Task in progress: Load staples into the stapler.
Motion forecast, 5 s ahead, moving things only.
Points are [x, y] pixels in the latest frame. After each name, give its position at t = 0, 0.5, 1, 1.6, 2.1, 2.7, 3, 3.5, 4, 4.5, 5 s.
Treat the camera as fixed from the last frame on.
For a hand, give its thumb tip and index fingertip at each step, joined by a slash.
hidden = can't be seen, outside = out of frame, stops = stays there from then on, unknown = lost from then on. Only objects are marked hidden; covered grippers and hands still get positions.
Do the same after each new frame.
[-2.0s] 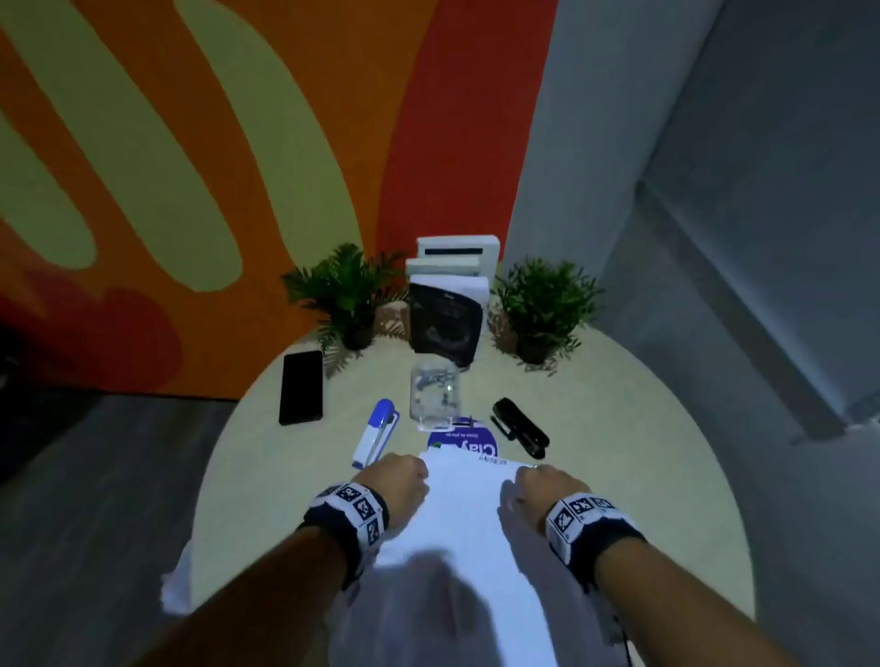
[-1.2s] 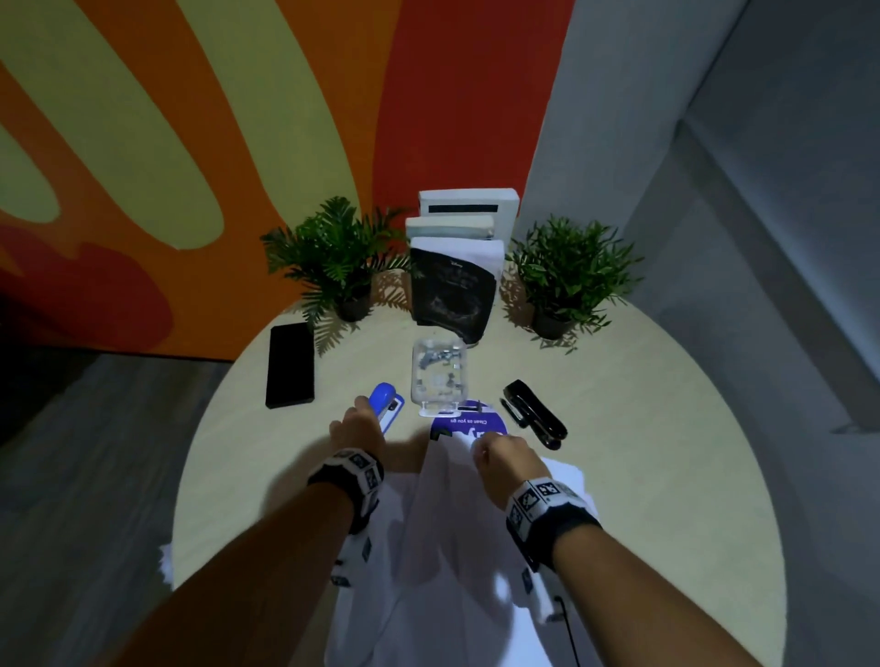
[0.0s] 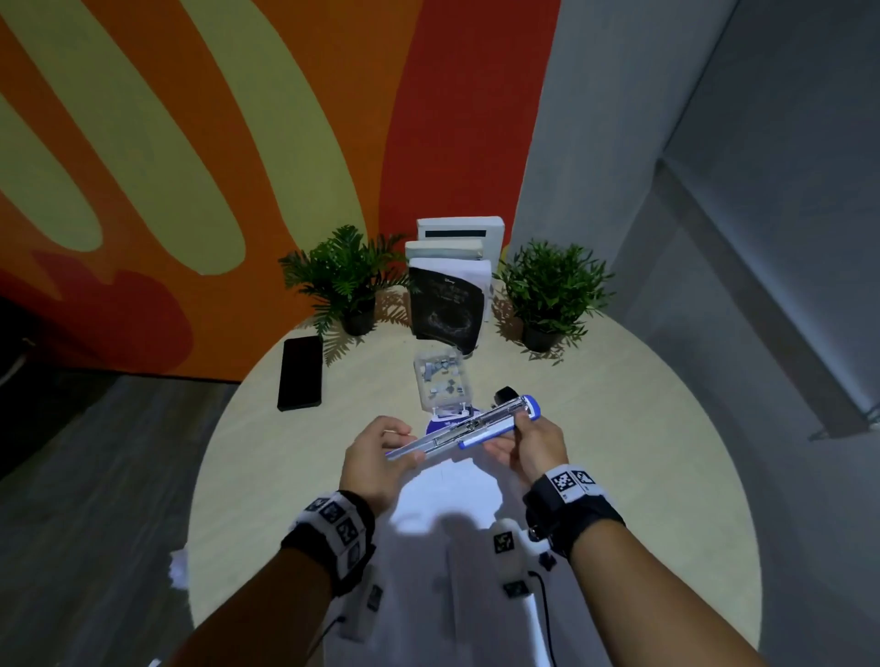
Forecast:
blue and white stapler: [467, 430] [419, 407] [402, 419] [405, 426] [419, 464] [438, 492] [437, 494] [435, 492] [433, 485] [463, 498] [461, 461]
small strip of staples: hidden hidden hidden [439, 364] [456, 452] [467, 480] [466, 481] [462, 483] hidden hidden hidden
left hand: [420, 453]/[410, 437] [416, 423]/[415, 414] [404, 430]/[413, 421] [404, 434]/[411, 428] [419, 475]/[424, 447] [437, 499]/[440, 485] [435, 504]/[437, 495] [432, 504]/[432, 498] [427, 500]/[426, 491] [413, 516]/[420, 487] [469, 471]/[457, 445]
right hand: [516, 414]/[504, 419] [468, 391]/[470, 410] [439, 376]/[430, 371] [442, 364]/[440, 362] [476, 454]/[469, 442] [491, 487]/[486, 485] [488, 490]/[483, 491] [481, 489]/[477, 492] [496, 476]/[489, 469] [529, 471]/[513, 475] [480, 468]/[486, 436]

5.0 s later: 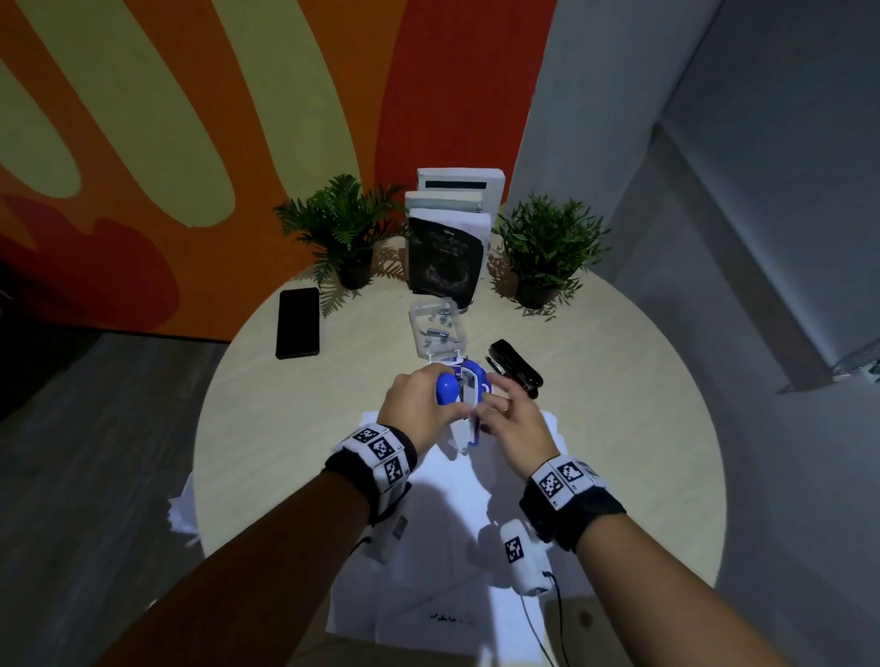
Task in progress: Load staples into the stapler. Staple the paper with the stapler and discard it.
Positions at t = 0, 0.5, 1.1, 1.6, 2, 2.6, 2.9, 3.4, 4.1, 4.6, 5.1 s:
blue and white stapler: [462, 396] [528, 450] [561, 451] [571, 452] [572, 446] [576, 442] hidden hidden hidden [589, 427] [584, 340]
set of white paper sheets: [454, 529] [479, 521] [471, 513] [474, 524] [471, 518] [467, 485] [467, 464] [471, 462] [462, 456] [458, 452] [476, 454]
left hand: [468, 408]/[457, 385] [442, 450]/[423, 436] [435, 451]/[421, 453] [431, 468]/[421, 454] [420, 456]/[418, 440] [420, 434]/[408, 443] [419, 413]/[426, 402] [433, 410]/[439, 392] [421, 383]/[428, 383] [421, 384]/[431, 385] [454, 400]/[465, 399]
right hand: [478, 406]/[484, 377] [515, 476]/[536, 448] [548, 475]/[567, 459] [570, 466]/[577, 472] [573, 453]/[591, 436] [524, 445]/[544, 418] [542, 437]/[543, 436] [549, 427]/[544, 423] [565, 424]/[565, 417] [591, 436]/[601, 449] [573, 363]/[604, 328]

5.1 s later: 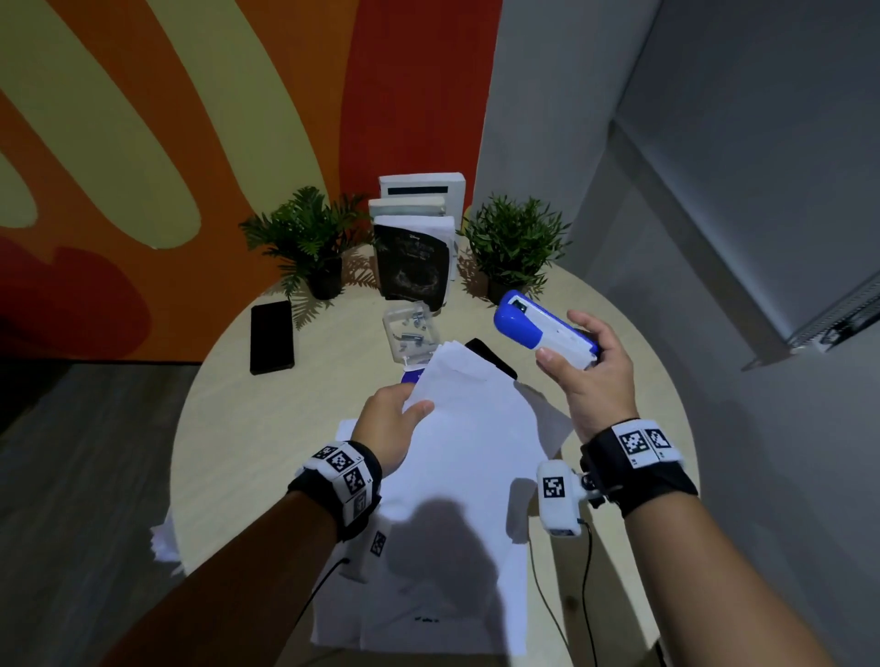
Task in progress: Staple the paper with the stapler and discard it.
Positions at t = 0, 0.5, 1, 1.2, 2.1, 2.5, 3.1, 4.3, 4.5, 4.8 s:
blue and white stapler: [546, 331] [552, 329] [499, 311] [501, 312] [510, 467] [504, 451] hidden [580, 383] [576, 351] [569, 340]
set of white paper sheets: [461, 454] [458, 454] [458, 454] [457, 455] [436, 463] [454, 357] [435, 355] [430, 413] [440, 408] [445, 416]
left hand: [428, 400]/[439, 399] [438, 401]/[450, 400] [454, 392]/[456, 405] [457, 397]/[463, 411] [391, 404]/[406, 408] [383, 371]/[414, 340] [391, 364]/[417, 333] [374, 381]/[375, 358] [384, 377]/[381, 354] [392, 380]/[395, 358]
right hand: [537, 354]/[564, 319] [559, 296]/[558, 306] [495, 291]/[501, 300] [494, 288]/[500, 302] [508, 430]/[522, 433] [480, 359]/[473, 358] [477, 325]/[464, 315] [573, 368]/[578, 370] [581, 330]/[581, 342] [575, 316]/[575, 323]

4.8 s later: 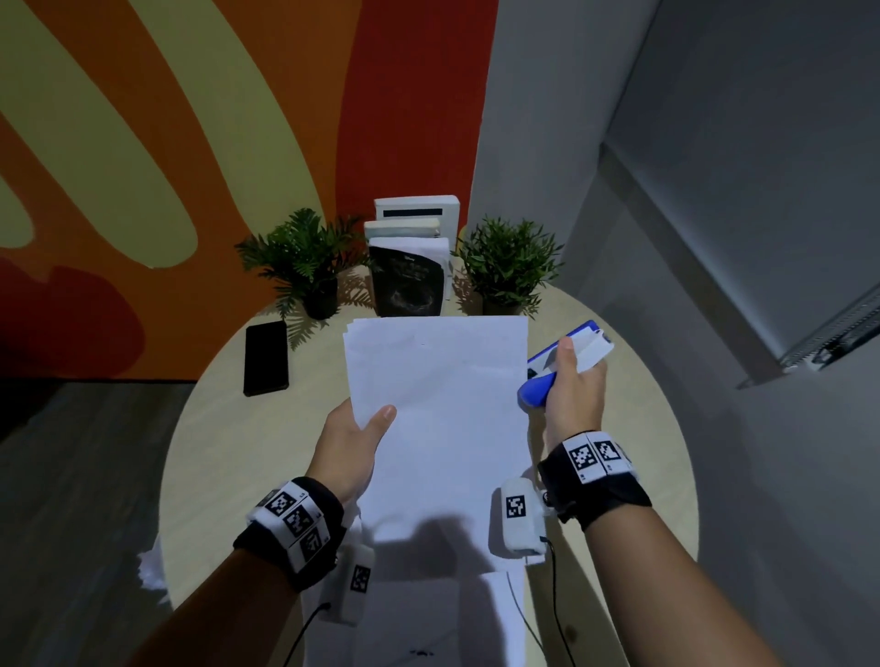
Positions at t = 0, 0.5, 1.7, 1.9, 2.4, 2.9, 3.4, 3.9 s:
blue and white stapler: [564, 363] [520, 302] [535, 307] [551, 305] [555, 308] [526, 307] [561, 309] hidden
set of white paper sheets: [440, 440] [441, 460] [445, 450] [440, 453] [435, 456] [436, 457] [432, 449] [428, 464]
left hand: [387, 404]/[389, 381] [415, 418]/[424, 406] [411, 412]/[423, 391] [399, 406]/[413, 386] [391, 410]/[404, 393] [407, 413]/[418, 399] [385, 406]/[400, 388] [369, 415]/[382, 397]
right hand: [568, 340]/[569, 346] [510, 283]/[518, 287] [535, 270]/[529, 300] [568, 260]/[558, 295] [582, 263]/[568, 295] [524, 270]/[524, 304] [587, 264]/[572, 286] [516, 461]/[525, 481]

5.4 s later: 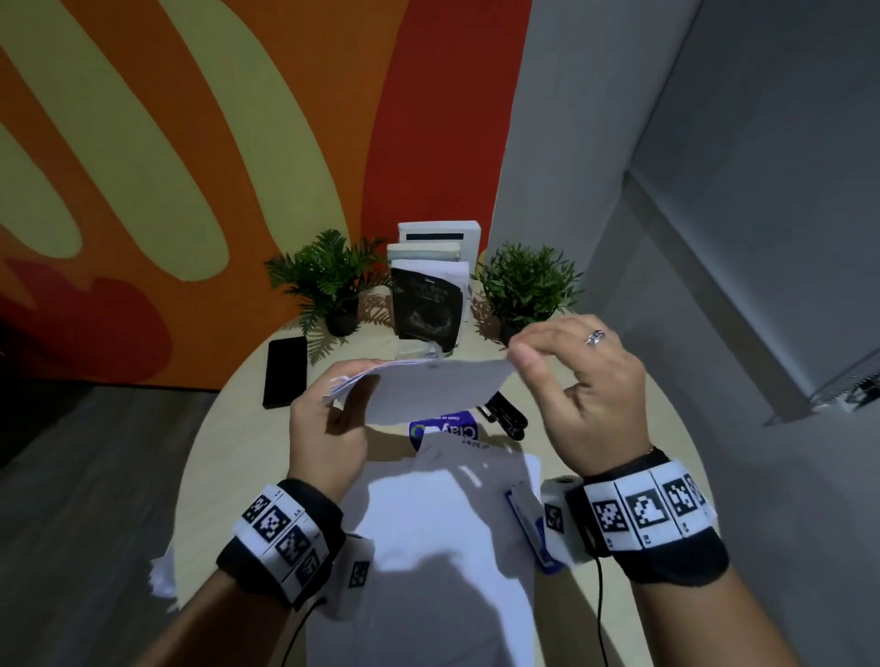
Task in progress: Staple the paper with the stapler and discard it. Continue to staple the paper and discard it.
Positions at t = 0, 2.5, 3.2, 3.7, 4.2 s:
set of white paper sheets: [429, 385] [209, 562] [117, 529] hidden hidden
left hand: [375, 375]/[389, 375] [170, 575]/[172, 568] [103, 453]/[112, 466] [360, 510]/[368, 520] [402, 524]/[397, 524]
right hand: [527, 340]/[518, 348] [210, 564]/[232, 560] [159, 453]/[155, 453] [417, 496]/[423, 496] [503, 548]/[497, 535]

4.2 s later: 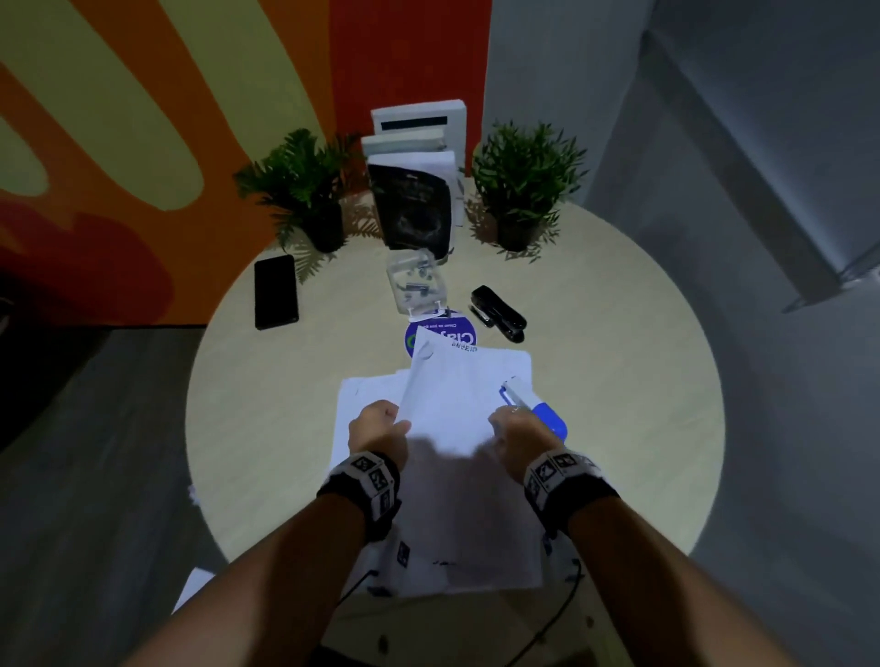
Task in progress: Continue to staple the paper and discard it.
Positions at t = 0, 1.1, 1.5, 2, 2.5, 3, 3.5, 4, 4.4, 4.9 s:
blue and white stapler: [533, 408] [533, 408] [533, 408] [531, 397] [546, 300] [472, 247] [447, 235] [520, 307] [515, 399] hidden
set of white paper sheets: [465, 461] [443, 399] [474, 391] [438, 421] [426, 408] [424, 387] [413, 383] [433, 397] [427, 404] [402, 288]
left hand: [402, 427]/[396, 427] [387, 372]/[387, 373] [409, 340]/[416, 338] [380, 359]/[386, 370] [371, 325]/[390, 320] [395, 309]/[402, 330] [416, 309]/[420, 314] [386, 339]/[380, 345] [383, 347]/[384, 335] [393, 310]/[389, 290]
right hand: [503, 443]/[498, 432] [498, 367]/[498, 371] [514, 355]/[545, 362] [542, 406]/[548, 393] [535, 311]/[558, 282] [471, 237]/[482, 223] [431, 223]/[439, 242] [511, 302]/[527, 316] [515, 369]/[530, 384] [447, 289]/[443, 289]

